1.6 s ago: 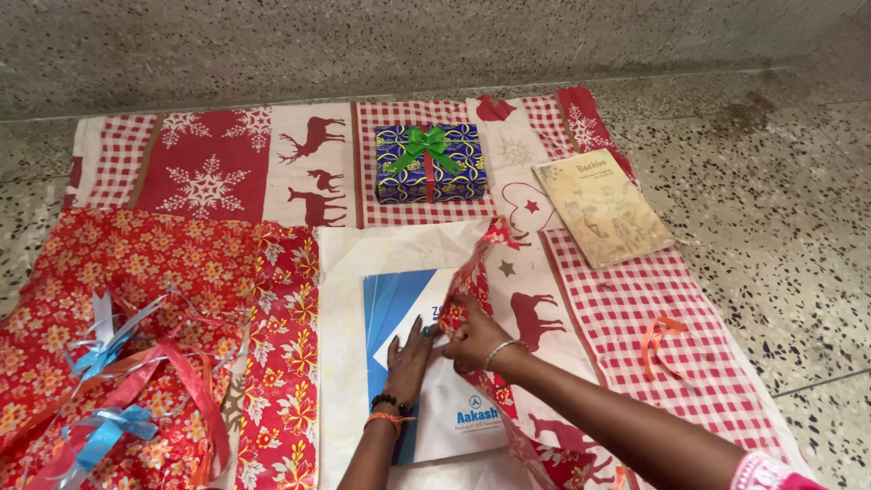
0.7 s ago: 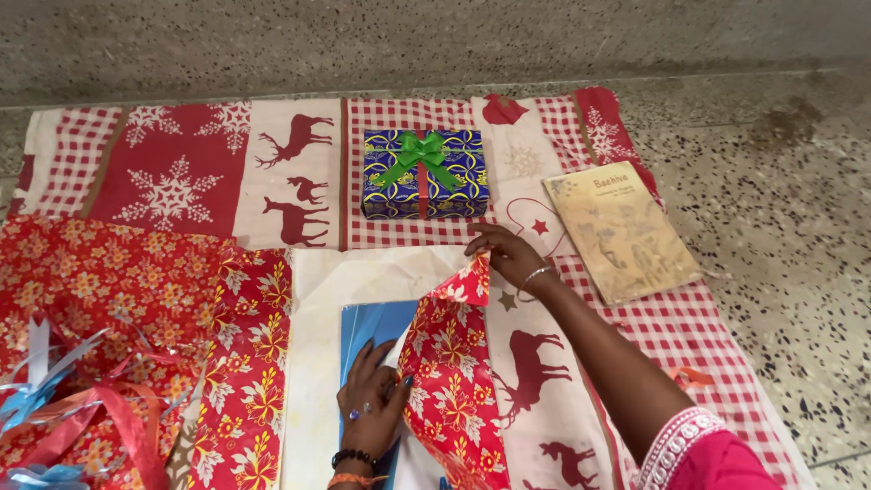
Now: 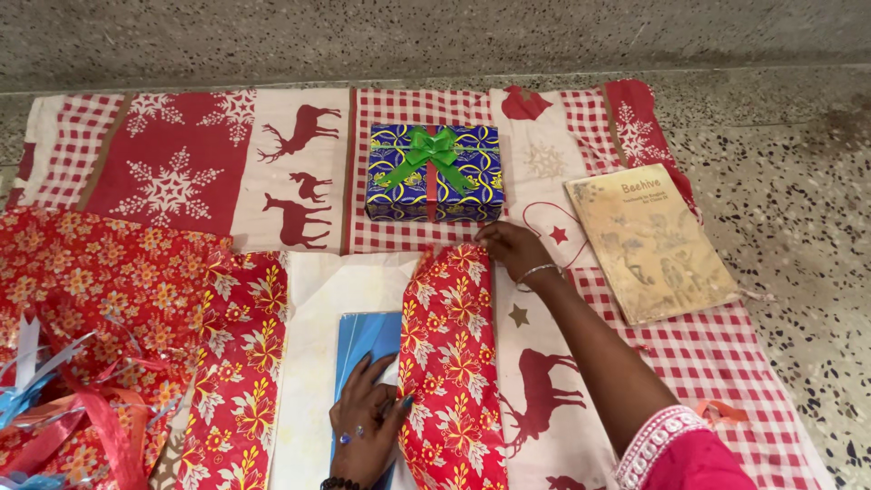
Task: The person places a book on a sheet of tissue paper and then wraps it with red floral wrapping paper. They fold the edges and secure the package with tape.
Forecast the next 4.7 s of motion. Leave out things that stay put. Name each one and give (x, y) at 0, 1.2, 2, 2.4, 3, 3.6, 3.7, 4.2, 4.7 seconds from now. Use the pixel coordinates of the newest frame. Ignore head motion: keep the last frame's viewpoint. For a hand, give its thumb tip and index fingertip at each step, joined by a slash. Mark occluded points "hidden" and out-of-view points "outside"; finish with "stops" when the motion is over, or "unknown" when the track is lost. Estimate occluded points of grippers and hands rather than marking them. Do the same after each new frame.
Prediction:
red floral wrapping paper: (351, 381) (338, 437) (338, 451) (336, 450) (342, 442) (343, 450) (342, 451) (346, 439) (344, 440)
left hand: (407, 399)/(401, 397) (413, 397)/(392, 361) (436, 468)/(432, 411) (437, 472)/(430, 411) (438, 474)/(431, 413) (436, 484)/(428, 420) (438, 489)/(426, 421) outside/(442, 470) outside/(434, 467)
right hand: (486, 245)/(482, 242) outside/(448, 472) outside outside outside outside outside outside outside

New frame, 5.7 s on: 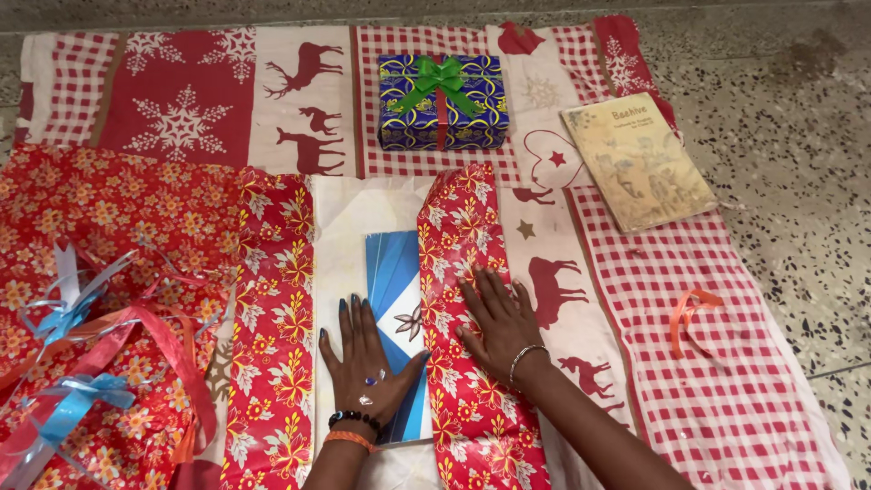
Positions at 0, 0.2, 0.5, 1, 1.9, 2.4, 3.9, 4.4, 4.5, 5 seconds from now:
red floral wrapping paper: (378, 333) (376, 327) (375, 324) (373, 315) (370, 306) (370, 299) (371, 299) (372, 293) (373, 290) (372, 298)
left hand: (424, 354)/(361, 302) (436, 337)/(363, 289) (451, 335)/(436, 289) (417, 317)/(373, 274) (448, 337)/(425, 283) stops
right hand: (460, 327)/(465, 277) (457, 327)/(462, 275) (463, 322)/(460, 277) (460, 311)/(461, 272) (442, 301)/(442, 256) (422, 240)/(423, 200) (493, 179)/(483, 170) (500, 196)/(493, 181) (474, 227)/(477, 201) (455, 191)/(475, 162)

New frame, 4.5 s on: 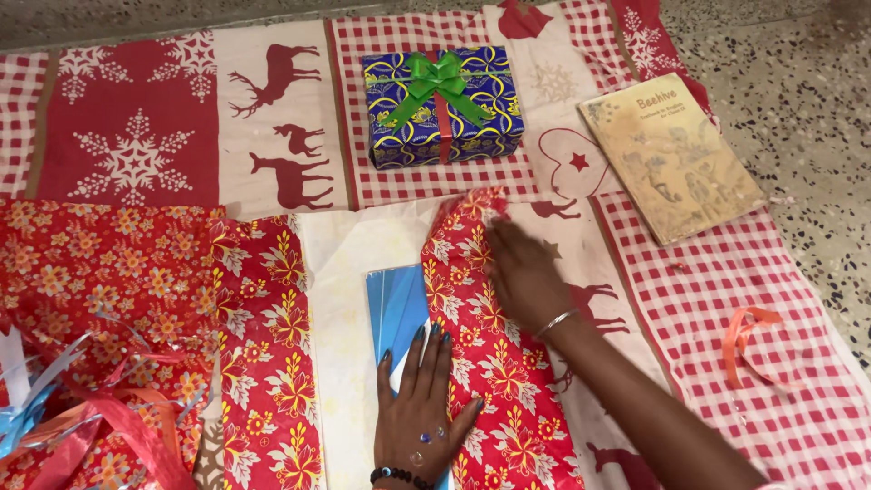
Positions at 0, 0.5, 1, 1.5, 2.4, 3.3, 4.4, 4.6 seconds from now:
red floral wrapping paper: (384, 354) (384, 360) (386, 362) (381, 379) (396, 426) (389, 408) (453, 398) (452, 389)
left hand: (478, 396)/(442, 339) (480, 399)/(443, 342) (477, 400)/(442, 344) (468, 393)/(438, 338) (335, 385)/(300, 341) (245, 430)/(220, 425) (444, 406)/(430, 395) (459, 406)/(445, 395)
right hand: (492, 263)/(492, 231) (465, 219)/(484, 181) (429, 277)/(429, 234) (449, 338)/(439, 292) outside/(447, 476) outside/(444, 446) (443, 427)/(464, 398) (453, 383)/(462, 384)

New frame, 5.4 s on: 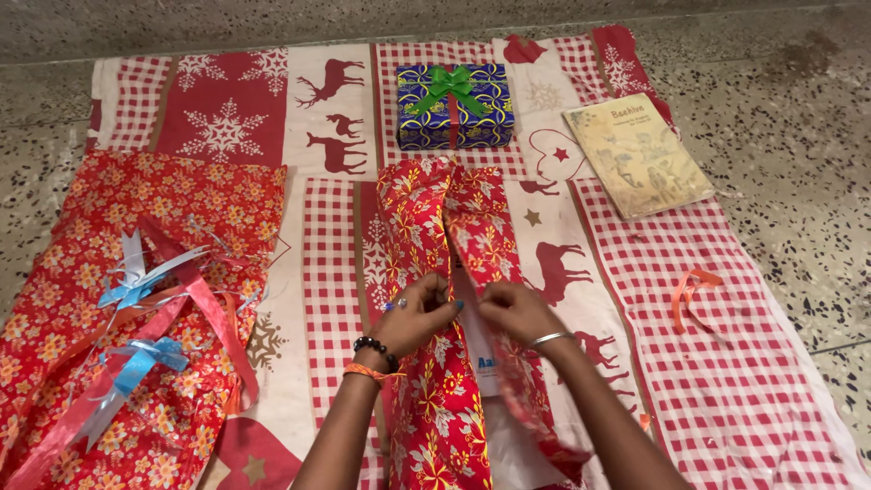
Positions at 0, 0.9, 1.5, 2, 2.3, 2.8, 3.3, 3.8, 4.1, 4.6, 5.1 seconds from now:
red floral wrapping paper: (456, 316) (462, 316) (459, 318) (459, 318) (458, 314) (454, 301) (454, 287) (454, 278) (453, 283) (452, 288) (457, 309)
left hand: (458, 306)/(448, 303) (492, 348)/(483, 286) (481, 352)/(471, 308) (469, 325)/(439, 251) (455, 320)/(436, 253) (437, 304)/(425, 237) (420, 250)/(423, 215) (396, 199)/(390, 172) (385, 194)/(378, 188) (366, 219)/(360, 220) (389, 395)/(368, 382)
right hand: (482, 308)/(485, 312) (537, 317)/(540, 318) (482, 327)/(483, 332) (488, 321)/(489, 328) (460, 333)/(461, 334) (442, 290)/(446, 267) (440, 285)/(442, 256) (438, 287)/(442, 257) (438, 286)/(440, 257) (439, 293)/(443, 259) (468, 275)/(463, 243)

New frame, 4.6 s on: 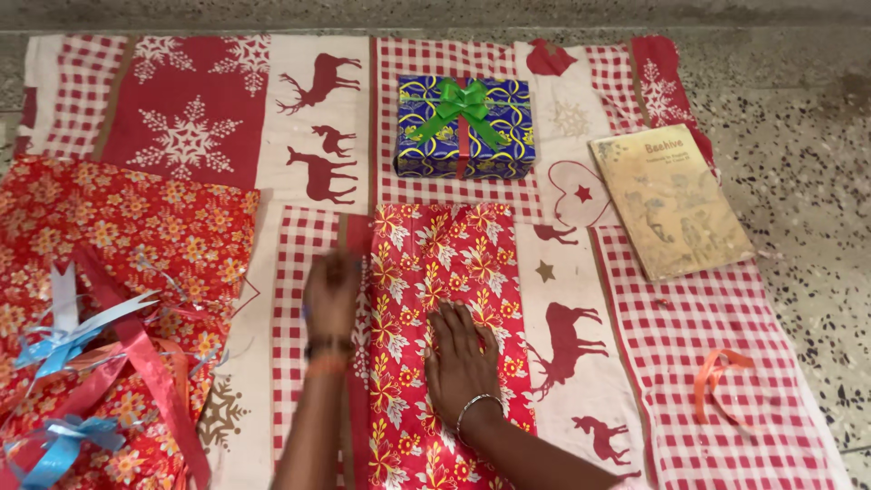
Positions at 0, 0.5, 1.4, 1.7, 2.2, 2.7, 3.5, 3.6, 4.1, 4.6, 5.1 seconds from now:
red floral wrapping paper: (446, 346) (450, 366) (476, 351) (492, 342) (487, 357) (488, 350) (490, 359) (489, 354) (489, 352) (488, 347) (491, 344)
left hand: (351, 257)/(344, 254) (368, 462)/(346, 440) (377, 374)/(367, 350) (407, 287)/(418, 272) (437, 415)/(408, 365) (439, 401)/(393, 361) (376, 386)/(345, 338) (365, 378)/(339, 338) (337, 359)/(330, 346) (331, 362)/(307, 342) (327, 463)/(313, 440)
right hand: (431, 351)/(438, 310) (466, 333)/(462, 294) (571, 279)/(566, 279) (611, 371)/(612, 372) (674, 359)/(699, 329) (597, 355)/(597, 334) (568, 339)/(569, 304) (529, 339)/(522, 296) (490, 323)/(472, 298) (489, 327)/(492, 314) (488, 323)/(493, 314)

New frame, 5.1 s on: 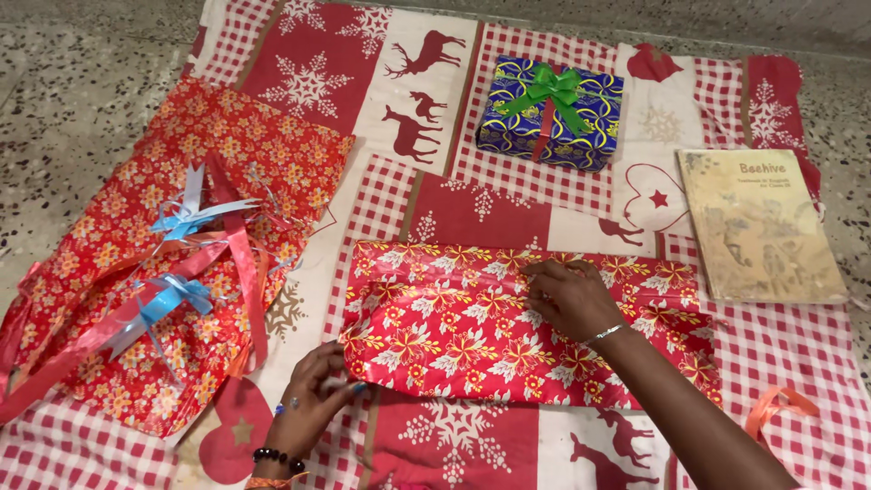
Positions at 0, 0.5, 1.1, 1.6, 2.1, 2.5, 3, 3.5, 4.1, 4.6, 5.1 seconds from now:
red floral wrapping paper: (528, 327) (528, 329) (525, 329) (523, 326) (516, 324) (523, 328) (515, 332) (514, 337) (519, 330) (510, 333) (504, 331)
left hand: (355, 387)/(349, 366) (354, 398)/(344, 376) (335, 375)/(332, 373) (457, 329)/(430, 273) (331, 290)/(330, 295) (341, 332)/(344, 335) (361, 344)/(340, 354) (357, 336)/(332, 323) (507, 350)/(488, 299) stops
right hand: (530, 307)/(537, 300) (530, 308)/(538, 301) (528, 306)/(537, 300) (528, 301)/(533, 288) (527, 297)/(528, 285) (528, 300)/(528, 287) (526, 305)/(528, 292) (525, 306)/(543, 297) (528, 299)/(546, 289) (510, 314)/(525, 269) (600, 287)/(617, 249)

